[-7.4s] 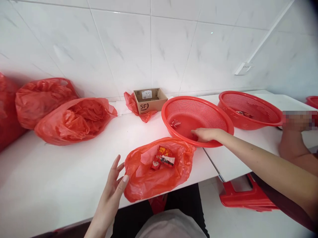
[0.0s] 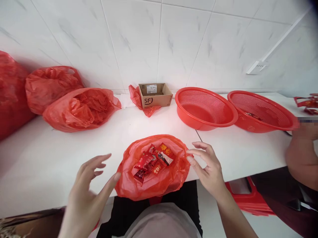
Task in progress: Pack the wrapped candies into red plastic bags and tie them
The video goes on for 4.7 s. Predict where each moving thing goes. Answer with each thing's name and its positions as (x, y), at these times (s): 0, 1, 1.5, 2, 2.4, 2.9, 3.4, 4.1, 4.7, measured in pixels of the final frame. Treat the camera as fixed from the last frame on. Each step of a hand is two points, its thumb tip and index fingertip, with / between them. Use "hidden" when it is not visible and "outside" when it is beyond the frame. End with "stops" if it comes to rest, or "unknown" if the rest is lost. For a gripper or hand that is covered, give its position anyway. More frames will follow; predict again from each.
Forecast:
red plastic bag: (153, 168) (147, 126) (147, 129) (153, 155) (147, 146) (153, 140) (159, 130) (153, 162) (152, 145)
left hand: (119, 172)/(111, 156) (91, 103)/(90, 93) (100, 70)/(105, 70) (162, 119)/(151, 120) (146, 94)/(149, 108) (137, 117)/(145, 112) (134, 127)/(138, 136) (152, 124)/(146, 138) (152, 134)/(151, 133)
right hand: (190, 157)/(186, 150) (202, 77)/(196, 76) (190, 79)/(185, 76) (131, 100)/(119, 106) (150, 101)/(148, 100) (146, 103)/(137, 101) (167, 98)/(169, 104) (145, 112)/(144, 113) (156, 133)/(155, 128)

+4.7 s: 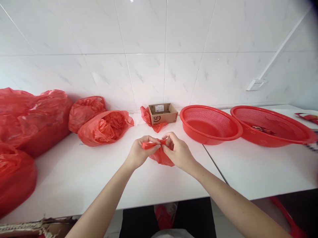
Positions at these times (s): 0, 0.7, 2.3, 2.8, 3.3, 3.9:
red plastic bag: (161, 155) (157, 167) hidden hidden hidden hidden
red plastic colander basket: (272, 126) (272, 126) (272, 126) (272, 126) (272, 126) (282, 124)
right hand: (164, 145)/(163, 141) (161, 145)/(160, 146) (165, 173)/(166, 175) (163, 172)/(164, 176) (246, 133)/(248, 127) (255, 139)/(256, 136)

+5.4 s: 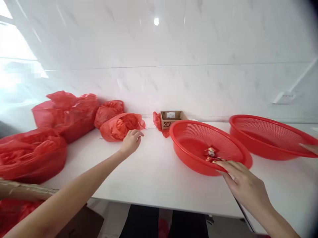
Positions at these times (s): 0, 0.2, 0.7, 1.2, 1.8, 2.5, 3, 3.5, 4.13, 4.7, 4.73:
red plastic bag: hidden hidden hidden (140, 122) (161, 155) (153, 157) (158, 157) (158, 156) (160, 163) (170, 174) (171, 174)
red plastic colander basket: (210, 147) (225, 145) stops
left hand: (141, 138)/(146, 137) (122, 131)/(127, 129) (116, 135)/(113, 125) (119, 137)/(118, 126) (156, 148)/(157, 140) (147, 149)/(147, 153) (140, 155)/(141, 146) (131, 161)/(133, 152) (134, 156)/(132, 155) (141, 169)/(148, 158) (142, 168)/(148, 158)
right hand: (223, 168)/(216, 161) (216, 164)/(215, 155) (126, 137)/(130, 129) (160, 119)/(159, 117) (179, 141)/(183, 141) (169, 166)/(159, 163) (189, 155)/(180, 151) (189, 159)/(182, 156) (195, 168)/(182, 158) (201, 177)/(190, 164) (200, 176)/(190, 163)

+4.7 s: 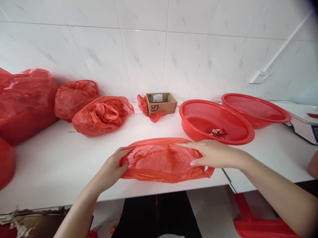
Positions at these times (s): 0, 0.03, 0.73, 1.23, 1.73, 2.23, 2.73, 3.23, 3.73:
red plastic bag: (164, 161) (165, 161) (171, 168) (179, 156) (168, 151) (165, 146) (168, 145) (168, 146) (167, 149)
bunch of red and orange wrapped candies: hidden hidden (213, 134) (180, 126) (174, 145) (171, 146) (170, 148) stops
bunch of red wrapped candies: hidden hidden hidden hidden (207, 128) (207, 128) (209, 131) (211, 133) (165, 137)
left hand: (128, 162)/(136, 148) (129, 161)/(136, 148) (147, 139)/(147, 140) (150, 136)/(151, 134) (150, 145)/(153, 134) (147, 141)/(150, 129) (149, 137)/(150, 128) stops
right hand: (197, 159)/(184, 148) (196, 158)/(184, 147) (212, 115)/(211, 121) (175, 129)/(176, 120) (170, 148)/(173, 141) (174, 137)/(172, 137) unknown

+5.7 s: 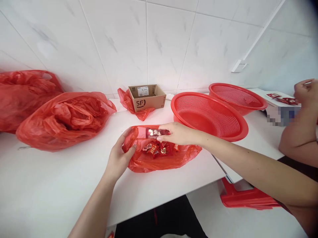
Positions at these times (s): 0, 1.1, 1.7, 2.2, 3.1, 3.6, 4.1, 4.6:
red plastic bag: (160, 151) (161, 151) (156, 143) (140, 141) (108, 147) (112, 141) (131, 144) (128, 122)
bunch of red wrapped candies: (156, 135) (154, 146) hidden hidden hidden hidden hidden hidden
left hand: (137, 143)/(132, 128) (138, 160)/(121, 149) (57, 77)/(65, 92) (40, 77)/(38, 97) (137, 102)/(136, 95) (117, 93)/(124, 108) (107, 100)/(122, 89) (82, 104)/(104, 131)
right hand: (157, 138)/(158, 139) (197, 153)/(197, 146) (204, 65)/(207, 76) (166, 55)/(173, 67) (81, 65)/(94, 76) (115, 83)/(114, 80) (115, 96)/(109, 102) (152, 94)/(159, 102)

